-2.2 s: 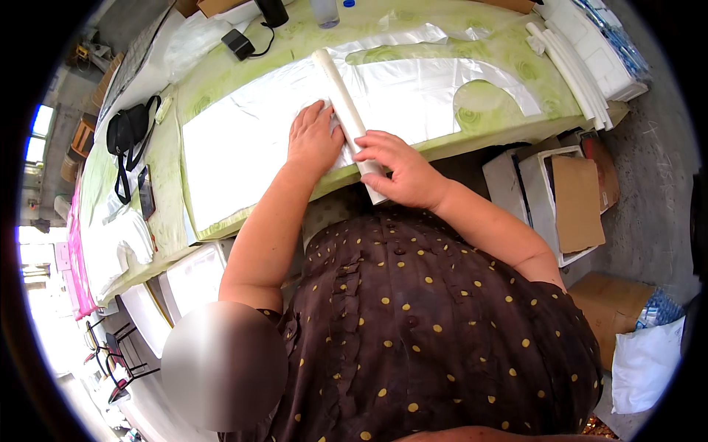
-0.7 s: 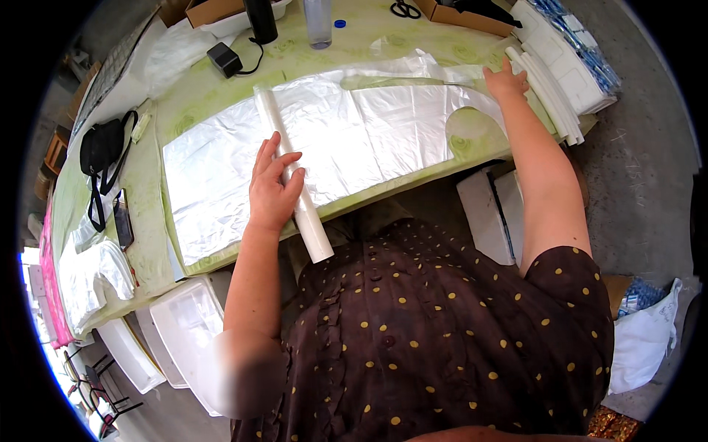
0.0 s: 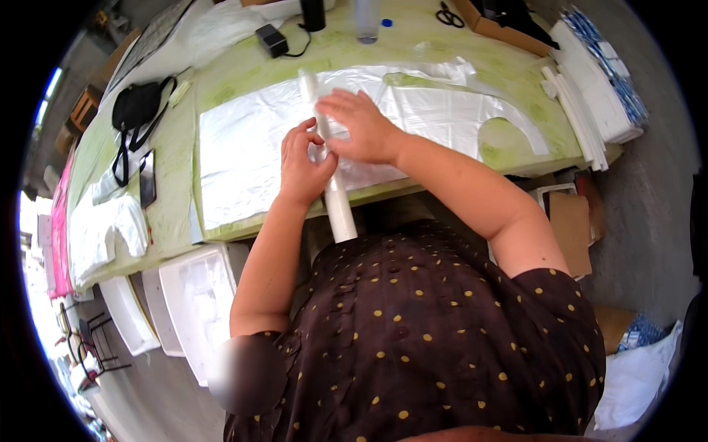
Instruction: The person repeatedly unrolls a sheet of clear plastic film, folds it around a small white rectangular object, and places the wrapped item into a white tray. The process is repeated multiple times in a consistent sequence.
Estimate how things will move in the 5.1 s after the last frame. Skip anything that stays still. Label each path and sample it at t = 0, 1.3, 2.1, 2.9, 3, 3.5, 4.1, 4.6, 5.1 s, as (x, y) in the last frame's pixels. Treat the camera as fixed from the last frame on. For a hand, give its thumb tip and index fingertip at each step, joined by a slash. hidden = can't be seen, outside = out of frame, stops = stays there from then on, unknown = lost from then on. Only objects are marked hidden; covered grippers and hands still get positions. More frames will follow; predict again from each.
white foam tube: (325, 157) (206, 161) (329, 154) (408, 153) (411, 152) (446, 193) (486, 216) (413, 141) (460, 103)
thin translucent plastic sheet: (337, 130) (206, 148) (317, 136) (381, 142) (379, 143) (376, 142) (402, 159) (394, 199) (395, 192)
left hand: (325, 152)/(318, 142) (226, 175)/(193, 161) (316, 134)/(321, 132) (332, 87)/(325, 78) (335, 84)/(332, 81) (336, 88)/(333, 92) (382, 159)/(391, 112) (379, 204)/(408, 184) (384, 194)/(404, 173)
right hand: (336, 141)/(325, 106) (399, 220)/(393, 215) (347, 234)/(342, 172) (424, 224)/(414, 178) (426, 225)/(417, 179) (485, 273)/(470, 235) (514, 281)/(508, 255) (468, 161)/(466, 136) (415, 185)/(410, 160)

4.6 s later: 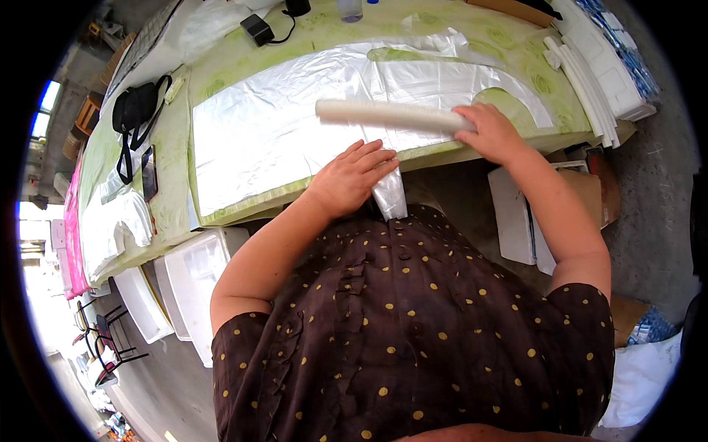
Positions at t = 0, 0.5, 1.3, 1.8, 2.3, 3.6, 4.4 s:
white foam tube: (396, 116) (436, 69) stops
thin translucent plastic sheet: (383, 177) (381, 170) (366, 118) (370, 128) (366, 125) (385, 171) (368, 133)
left hand: (368, 183)/(396, 160) (370, 172)/(389, 150) (362, 146)/(343, 109) (369, 147)/(362, 110) (367, 140)/(347, 103) (362, 169)/(369, 142) (364, 165)/(349, 123)
right hand: (462, 134)/(459, 109) (402, 162)/(394, 136) (378, 130)/(383, 112) (378, 134)/(385, 114) (379, 133)/(382, 115) (391, 174)/(385, 156) (376, 131)/(383, 131)

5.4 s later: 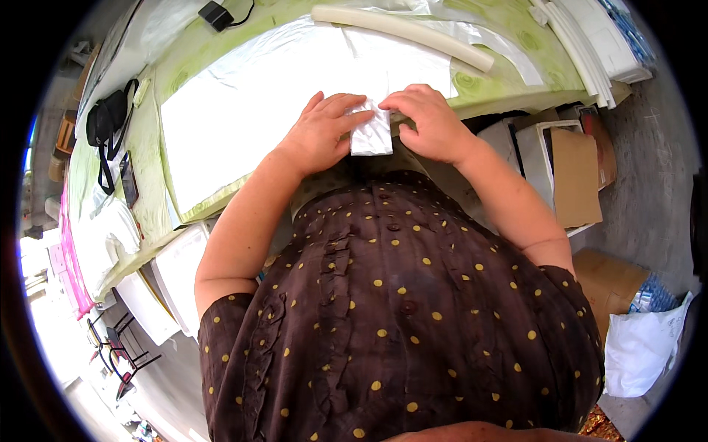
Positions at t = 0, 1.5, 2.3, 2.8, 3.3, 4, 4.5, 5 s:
thin translucent plastic sheet: (371, 129) (374, 90) (339, 157) (283, 165) (296, 165) (274, 163) (178, 268) (179, 278)
left hand: (344, 136)/(370, 111) (382, 144)/(375, 116) (291, 163)/(290, 149) (272, 172)/(244, 157) (271, 162)/(271, 146) (268, 180)/(261, 164) (176, 268)/(172, 260) (177, 275)/(172, 273)
right hand: (406, 125)/(387, 108) (383, 94)/(378, 70) (349, 136)/(351, 122) (305, 160)/(303, 128) (313, 171)/(310, 146) (317, 169)/(315, 161) (327, 172)/(324, 167) (333, 168)/(329, 160)

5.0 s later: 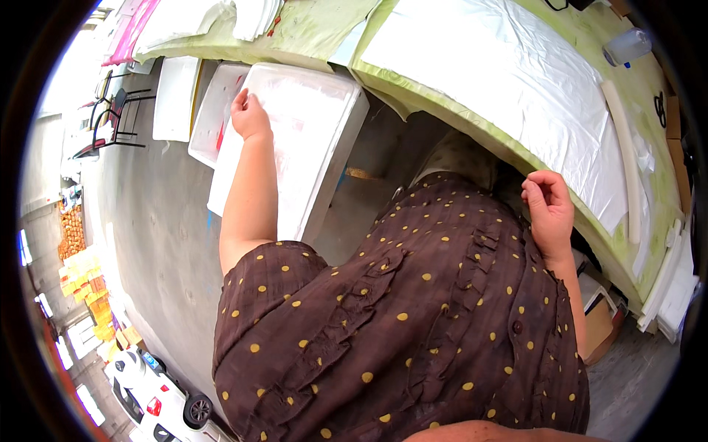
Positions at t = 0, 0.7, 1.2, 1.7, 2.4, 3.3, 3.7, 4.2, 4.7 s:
white foam tube: (628, 158) (628, 158) (628, 158) (628, 158) (628, 158) (620, 150) (607, 162) (575, 155) (567, 144)
thin translucent plastic sheet: (252, 102) (272, 101) (276, 99) (277, 98) (277, 98) hidden hidden hidden hidden
left hand: (253, 96)/(248, 90) (274, 100)/(261, 89) (277, 96)/(274, 85) (287, 88)/(284, 80) (244, 86)/(257, 83) (247, 79)/(246, 71) (505, 100)/(518, 82) (569, 178)/(586, 165) (595, 203)/(597, 185)

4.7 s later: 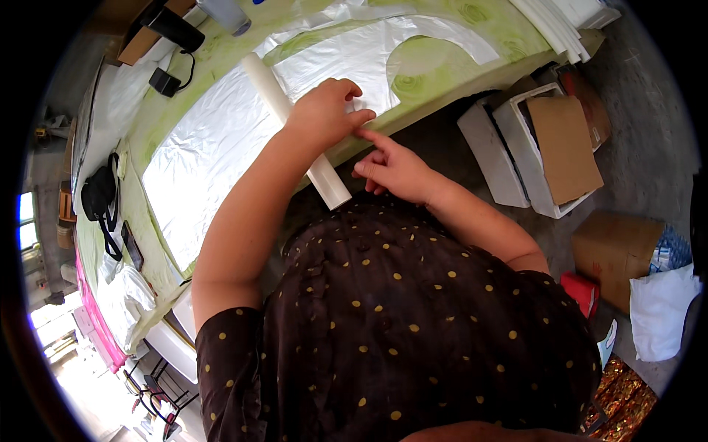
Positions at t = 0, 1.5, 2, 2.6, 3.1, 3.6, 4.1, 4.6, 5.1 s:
white foam tube: (295, 133) (295, 133) (295, 133) (295, 133) (279, 137) (271, 148) (252, 165) stops
thin translucent plastic sheet: (271, 127) (309, 87) (315, 98) (283, 121) (275, 116) (275, 123) (279, 122) (285, 118) (275, 127)
left hand: (364, 112)/(352, 97) (350, 95)/(342, 91) (324, 25)/(320, 24) (179, 175)/(167, 166) (273, 149)/(251, 117) (267, 136)/(263, 118) (259, 168)/(253, 143) (259, 167)/(252, 143) (249, 165)/(222, 141)
right hand: (359, 167)/(359, 134) (384, 46)/(385, 16) (390, 47)/(384, 17) (444, 24)/(454, 18) (316, 168)/(300, 151) (302, 158)/(289, 147) (255, 89)/(253, 67) outside (252, 126)/(231, 97)

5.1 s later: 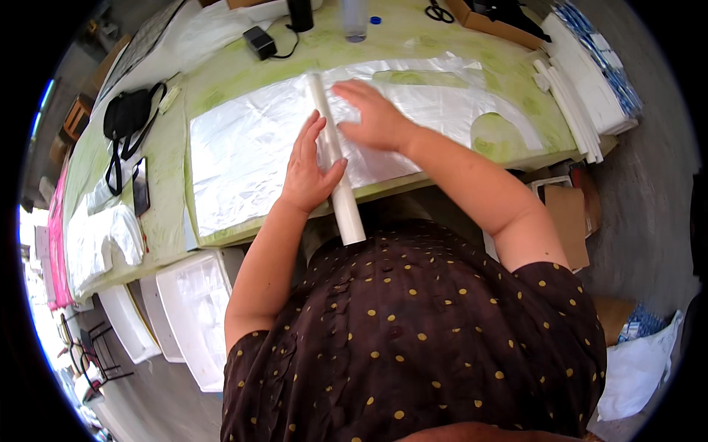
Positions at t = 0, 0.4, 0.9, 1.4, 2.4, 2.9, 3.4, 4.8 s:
white foam tube: (333, 158) (330, 158) (292, 163) (200, 170) (325, 159) (377, 158) (387, 165) (403, 164)
thin translucent plastic sheet: (341, 138) (334, 134) (294, 137) (200, 157) (316, 143) (365, 143) (366, 145) (376, 209)
left hand: (335, 158)/(324, 123) (333, 152)/(341, 137) (299, 173)/(307, 152) (219, 178)/(191, 156) (347, 144)/(325, 124) (296, 99)/(283, 86) (315, 94)/(310, 100) (356, 207)/(384, 189)
right hand: (347, 125)/(339, 90) (315, 182)/(304, 170) (303, 234)/(293, 227) (355, 234)/(345, 231) (351, 225)/(347, 174) (415, 226)/(405, 180) (434, 234)/(426, 184) (469, 183)/(464, 156)

